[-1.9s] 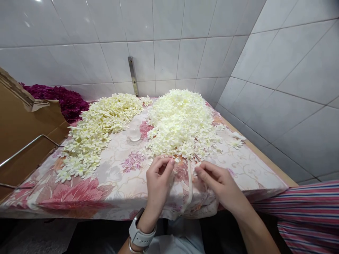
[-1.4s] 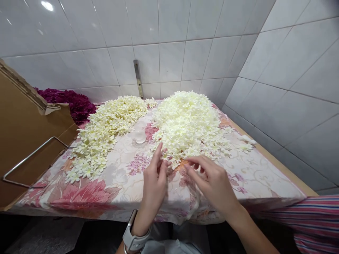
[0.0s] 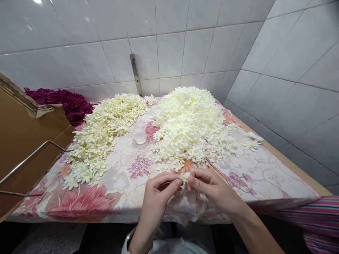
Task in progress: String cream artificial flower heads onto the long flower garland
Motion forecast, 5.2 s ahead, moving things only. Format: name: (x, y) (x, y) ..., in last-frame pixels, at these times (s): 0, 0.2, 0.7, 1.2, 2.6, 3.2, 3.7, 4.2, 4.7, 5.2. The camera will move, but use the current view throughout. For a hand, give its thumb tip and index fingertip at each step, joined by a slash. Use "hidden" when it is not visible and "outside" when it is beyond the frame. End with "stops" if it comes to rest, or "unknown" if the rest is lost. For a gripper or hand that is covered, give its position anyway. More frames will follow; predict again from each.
cream artificial flower head: hidden hidden hidden hidden hidden hidden hidden hidden (136, 158) (142, 155)
left hand: (181, 180)/(184, 183) (185, 183)/(185, 183) (167, 170)/(170, 174) (180, 180)/(180, 172) (172, 167)/(172, 163) (128, 167)/(130, 162) (95, 157)/(101, 153) (91, 154)/(92, 155) (134, 163)/(131, 163) (137, 161)/(139, 156)
right hand: (187, 179)/(192, 193) (183, 180)/(191, 194) (205, 158)/(215, 169) (186, 175)/(184, 176) (190, 172)/(194, 185) (226, 146)/(233, 154) unknown

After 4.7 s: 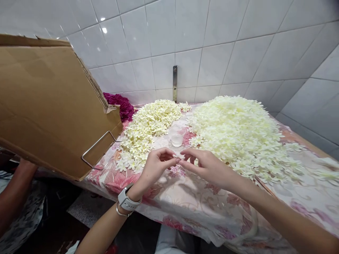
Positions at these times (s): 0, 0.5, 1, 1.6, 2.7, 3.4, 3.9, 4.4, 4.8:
large heap of cream flower heads: (236, 135) (236, 135) (236, 135) (236, 135) (236, 135) (236, 135) (236, 135) (236, 135) (243, 134)
cream artificial flower head: (179, 156) (186, 154) (185, 162) hidden hidden hidden hidden hidden hidden
cream artificial flower head: hidden hidden hidden (180, 153) (200, 140) (196, 147) (204, 139) (288, 124) (336, 161)
left hand: (180, 159)/(177, 159) (184, 159)/(184, 155) (148, 142)/(150, 139) (178, 156)/(178, 156) (155, 144)/(158, 141) (134, 133)/(136, 135) (176, 142)/(173, 144) (189, 173)/(186, 151) (227, 187)/(215, 144)
right hand: (181, 160)/(182, 161) (185, 156)/(197, 169) (204, 140)/(205, 136) (178, 156)/(180, 160) (195, 143)/(201, 152) (193, 150)/(200, 159) (199, 141)/(206, 152) (276, 122)/(267, 132) (313, 158)/(298, 150)

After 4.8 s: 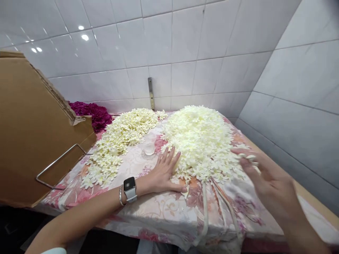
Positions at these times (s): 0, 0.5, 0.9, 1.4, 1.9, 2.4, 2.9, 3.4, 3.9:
large heap of cream flower heads: (200, 141) (197, 129) (197, 126) (199, 132) (195, 134) stops
cream artificial flower head: hidden hidden hidden hidden hidden hidden hidden (161, 155) (154, 138)
left hand: (187, 192)/(180, 151) (204, 163)/(197, 137) (212, 151)/(202, 130) (213, 161)/(206, 132) (172, 148)/(183, 159) (137, 155)/(136, 149) (153, 156)/(152, 144) (150, 155)/(149, 140) (154, 156)/(152, 145)
right hand: (237, 161)/(231, 155) (204, 149)/(196, 142) (208, 139)/(200, 134) (219, 138)/(212, 133) (183, 156)/(176, 150) (145, 131)/(144, 133) (146, 133)/(149, 133) (160, 152)/(159, 155) (149, 138)/(153, 139)

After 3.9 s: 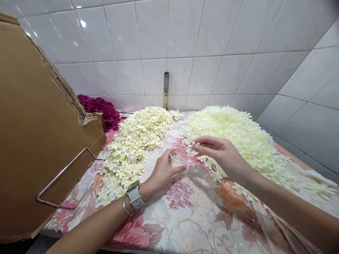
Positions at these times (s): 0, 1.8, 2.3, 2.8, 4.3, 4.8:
small clear plastic cup: (178, 159) (171, 160) stops
cream artificial flower head: (195, 145) (153, 144) (146, 141) (149, 144) (193, 178) (199, 175)
left hand: (186, 166)/(180, 152) (151, 137)/(153, 136) (146, 135)/(146, 135) (162, 141)/(154, 139) (185, 159)/(203, 170) (195, 206)/(178, 180)

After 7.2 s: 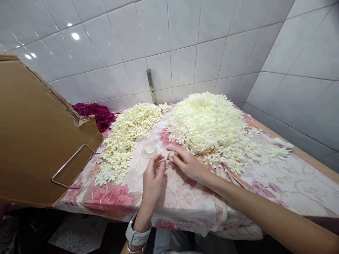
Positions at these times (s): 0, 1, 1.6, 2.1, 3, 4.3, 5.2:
cream artificial flower head: (172, 156) (166, 161) (164, 164) stops
left hand: (164, 162)/(163, 156) (165, 164)/(160, 164) (166, 165)/(161, 166) (167, 166)/(163, 166) stops
right hand: (170, 156)/(166, 156) (170, 157)/(169, 158) (171, 158)/(170, 154) (169, 161)/(168, 159) (173, 157)/(174, 155) (170, 165)/(170, 171) (170, 165)/(171, 170)

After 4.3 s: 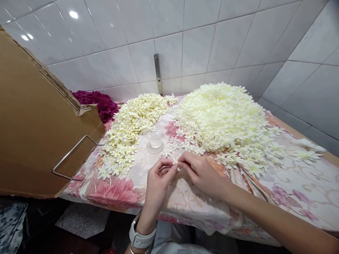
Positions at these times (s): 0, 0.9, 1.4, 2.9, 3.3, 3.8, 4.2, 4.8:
right hand: (180, 163)/(179, 170) (180, 164)/(181, 169) (185, 156)/(189, 157) (180, 163)/(181, 169) (178, 165)/(180, 167) (179, 164)/(185, 173) (177, 163)/(185, 173) (186, 157)/(180, 156)

